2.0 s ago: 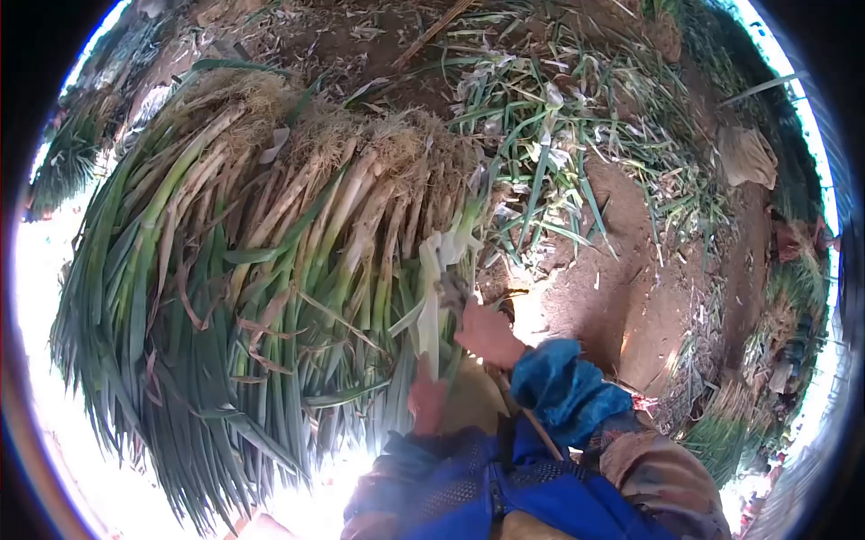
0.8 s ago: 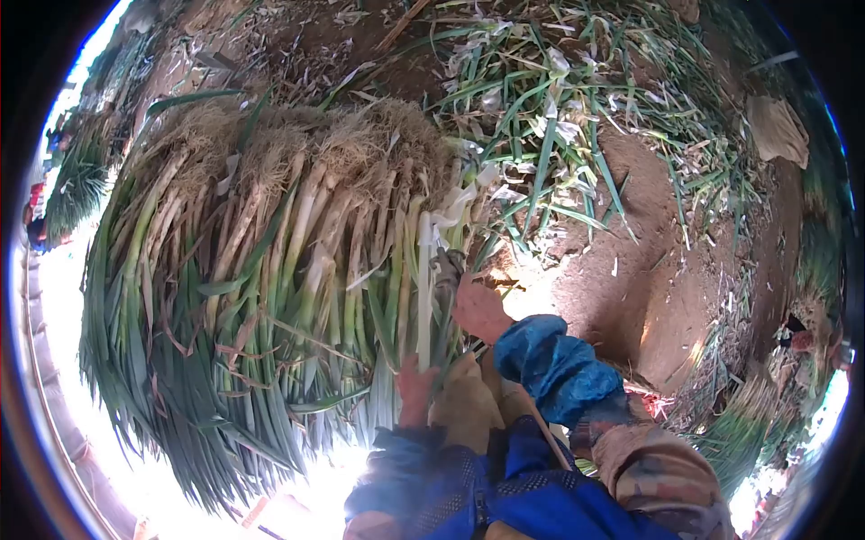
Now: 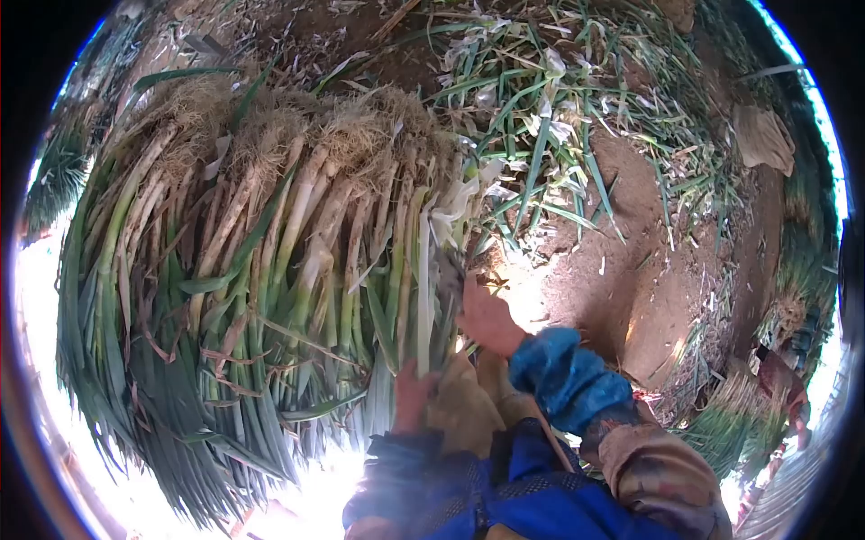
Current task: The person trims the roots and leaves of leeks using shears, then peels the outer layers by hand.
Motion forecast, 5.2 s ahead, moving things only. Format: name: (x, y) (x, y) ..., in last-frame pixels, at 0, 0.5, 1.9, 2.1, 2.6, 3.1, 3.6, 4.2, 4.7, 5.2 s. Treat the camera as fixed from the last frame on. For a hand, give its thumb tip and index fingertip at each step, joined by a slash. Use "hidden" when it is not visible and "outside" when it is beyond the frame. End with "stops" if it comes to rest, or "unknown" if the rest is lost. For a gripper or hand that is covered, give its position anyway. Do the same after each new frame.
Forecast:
metal shears: (451, 267) (471, 283) (433, 291) (432, 290) (460, 323) (442, 381) (450, 352) (463, 366) (442, 380) (427, 348)
leek: (424, 316) (461, 295) (461, 295) (461, 295) hidden hidden hidden hidden hidden hidden
leek: hidden (402, 272) (404, 332) (407, 336) (452, 302) stops
leek: hidden hidden hidden hidden (407, 313) (408, 318) (419, 319) (425, 296) (395, 362) (395, 362)
left hand: (438, 375)/(428, 362) (410, 311)/(398, 297) (404, 392)/(399, 386) (406, 397)/(401, 385) (420, 343)/(409, 331) (388, 375)/(398, 375) (413, 373)/(397, 367) (426, 323)/(410, 318) (396, 403)/(392, 395) (394, 410)/(392, 402)
right hand: (459, 316)/(470, 279) (485, 324)/(491, 282) (448, 333)/(458, 304) (449, 334)/(457, 303) (481, 365)/(482, 331) (471, 427)/(474, 381) (467, 394)/(478, 351) (473, 402)/(485, 361) (463, 415)/(471, 395) (448, 385)/(458, 357)

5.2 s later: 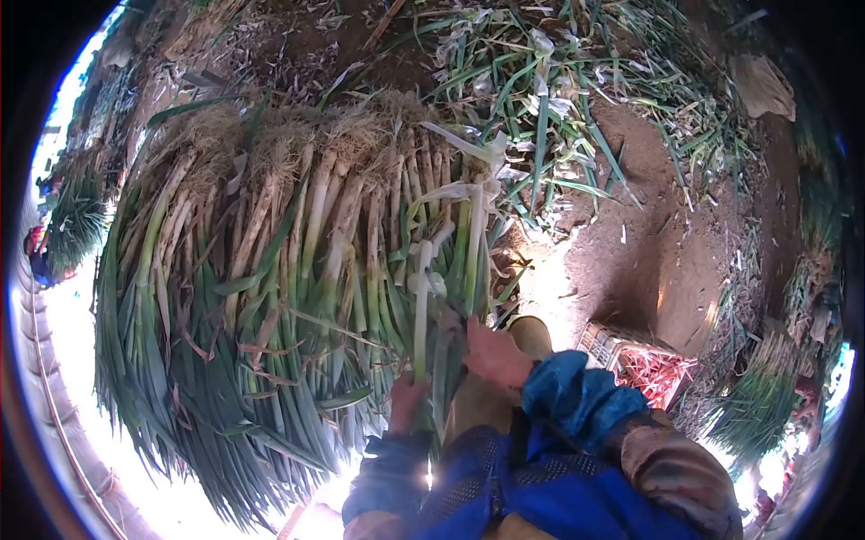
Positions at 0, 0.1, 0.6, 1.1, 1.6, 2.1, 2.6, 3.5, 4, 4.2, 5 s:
metal shears: (447, 319) (446, 293) (458, 291) (450, 351) (425, 346) (419, 344) (413, 342) (398, 268) (458, 268) (450, 305) (430, 344)
leek: (420, 337) (421, 336) (441, 300) (441, 300) (441, 300) (441, 300) (441, 300) hidden hidden hidden hidden
leek: hidden hidden (372, 272) (386, 304) (387, 309) (379, 325) (375, 332) (351, 341) (403, 297) (381, 308) (381, 308)
left hand: (424, 386)/(423, 379) (425, 386)/(424, 379) (386, 298)/(377, 290) (400, 343)/(373, 319) (402, 349)/(391, 335) (407, 368)/(407, 361) (404, 373)/(406, 366) (394, 384)/(401, 366) (441, 335)/(436, 324) (387, 336)/(382, 325) (409, 331)/(396, 328)
right hand: (470, 352)/(478, 325) (461, 321)/(470, 294) (477, 336)/(476, 303) (479, 395)/(485, 350) (456, 385)/(457, 344) (451, 374)/(453, 346) (442, 374)/(445, 337) (413, 290)/(418, 266) (468, 304)/(472, 276) (471, 347)/(477, 312) (456, 380)/(456, 339)

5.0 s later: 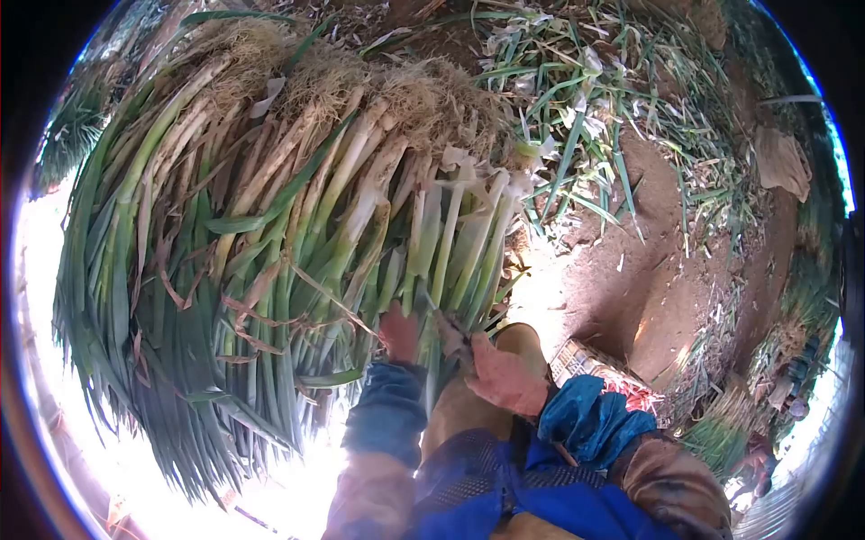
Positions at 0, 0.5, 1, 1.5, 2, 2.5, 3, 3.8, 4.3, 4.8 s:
metal shears: (450, 335) (441, 332) (437, 321) (431, 276) (477, 275) (448, 314) (471, 309) (475, 341) (480, 359) (489, 261)
leek: (411, 274) (399, 273) (399, 307) (403, 317) (431, 296) hidden hidden hidden hidden hidden
bunch of leeks: hidden (307, 228) (307, 228) (307, 228) (307, 228) (271, 218) (326, 234) stops
leek: hidden hidden hidden hidden hidden hidden (377, 235) (432, 267) (454, 298) (450, 301)
left hand: (414, 315)/(399, 309) (400, 301)/(391, 291) (403, 356)/(391, 338) (406, 370)/(401, 350) (345, 304)/(329, 285) (242, 249)/(230, 234) (341, 267)/(337, 252) (410, 303)/(396, 293) (442, 329)/(422, 332) (433, 334)/(415, 337)
right hand: (471, 378)/(479, 334) (468, 380)/(481, 330) (459, 366)/(470, 326) (449, 314)/(460, 288) (486, 323)/(501, 290) (464, 359)/(475, 320) (482, 354)/(494, 317) (487, 387)/(499, 349) (497, 399)/(511, 362) (493, 306)/(504, 286)

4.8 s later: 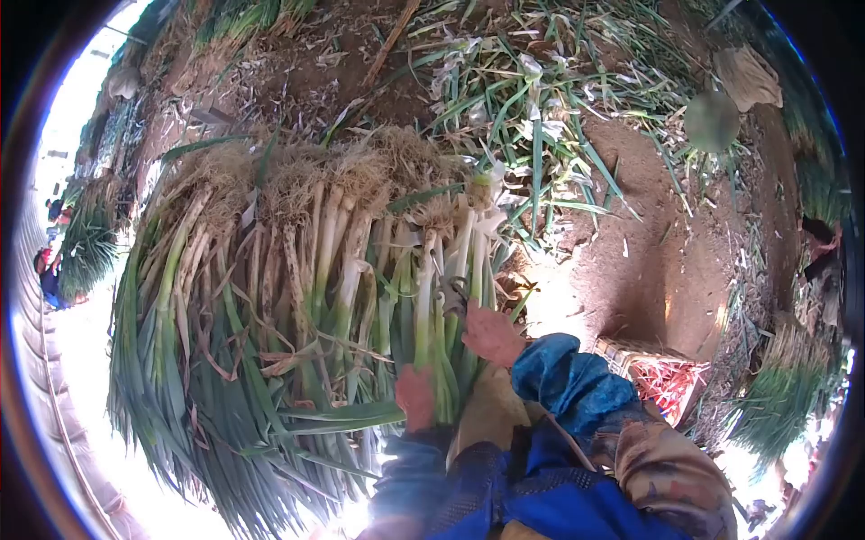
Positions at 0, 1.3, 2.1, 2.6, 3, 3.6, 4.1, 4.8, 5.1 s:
metal shears: (454, 293) (459, 288) (409, 387) (395, 345) (398, 347) (403, 351) (373, 316) (444, 291) (420, 325)
leek: (422, 335) (439, 348) (416, 330) (416, 330) (416, 330) (416, 330) hidden hidden hidden
leek: hidden hidden (319, 341) (332, 340) (352, 354) (379, 372) (367, 377) (418, 352) (372, 369)
left hand: (427, 366)/(415, 372) (446, 407)/(443, 404) (383, 365)/(364, 355) (391, 365)/(369, 356) (414, 354)/(389, 335) (418, 404)/(398, 378) (415, 407)/(399, 380) (445, 394)/(432, 371) (327, 333)/(308, 321)
right hand: (469, 330)/(473, 311) (476, 333)/(485, 297) (448, 428)/(441, 380) (423, 385)/(421, 356) (441, 422)/(446, 414) (432, 381)/(429, 346) (401, 344)/(399, 309) (460, 339)/(460, 306) (447, 366)/(432, 334)

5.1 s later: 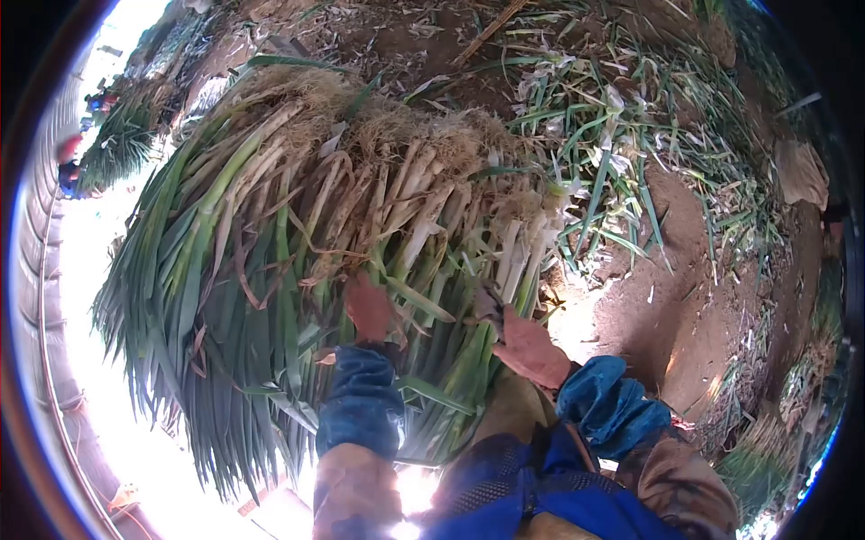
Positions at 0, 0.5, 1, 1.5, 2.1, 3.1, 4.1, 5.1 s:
metal shears: (489, 305) (457, 348) (466, 384) (479, 337) (477, 288) (504, 306) (500, 324) (424, 339)
leek: (400, 270) (417, 290) (423, 310) (447, 308) (444, 313) (479, 294) (494, 291) (479, 312)
left hand: (381, 288)/(363, 271) (426, 322)/(412, 324) (418, 330)/(429, 331) (439, 319)/(443, 312) (439, 343)/(444, 341) (474, 333)/(477, 332) (488, 346)/(482, 339) (364, 320)/(354, 314)
right hand: (502, 352)/(501, 317) (478, 398)/(489, 351) (495, 429)/(500, 384) (498, 379)/(508, 340) (491, 320)/(500, 288) (514, 346)/(528, 313) (523, 352)/(534, 325) (450, 387)/(454, 338)

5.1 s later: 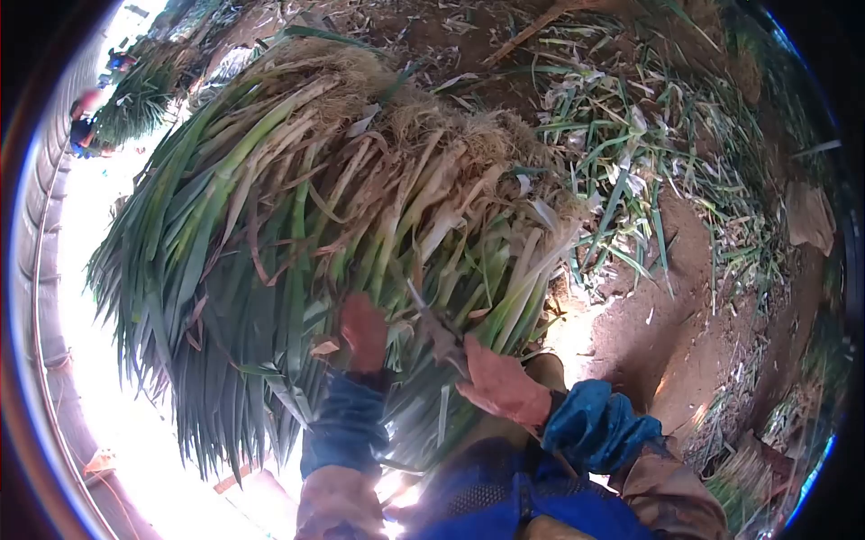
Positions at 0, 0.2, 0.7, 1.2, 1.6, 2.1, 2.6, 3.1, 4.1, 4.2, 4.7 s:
metal shears: (441, 335) (444, 358) (448, 379) (437, 353) (429, 365) (405, 330) (393, 295) (521, 293) (490, 369) (501, 357) (503, 364)
leek: (380, 267) (402, 269) (405, 292) (398, 306) (396, 326) (389, 329) (401, 341) (489, 311) stops
leek: hidden hidden hidden hidden hidden hidden hidden (413, 267) (455, 311) (455, 306) (453, 328)
left hand: (376, 309)/(366, 301) (414, 320)/(399, 310) (421, 340)/(396, 324) (420, 352)/(394, 331) (420, 380)/(394, 358) (418, 387)/(395, 366) (421, 394)/(404, 375) (410, 304)/(406, 289) (451, 342)/(442, 328) (455, 334)/(442, 321) (457, 350)/(454, 338)
right hand: (462, 386)/(472, 337) (469, 412)/(477, 359) (476, 420)/(483, 383) (458, 394)/(468, 348) (452, 406)/(462, 359) (431, 371)/(437, 326) (413, 341)/(421, 304) (523, 339)/(538, 302) (507, 408)/(521, 371) (509, 399)/(523, 363) (512, 415)/(531, 370)

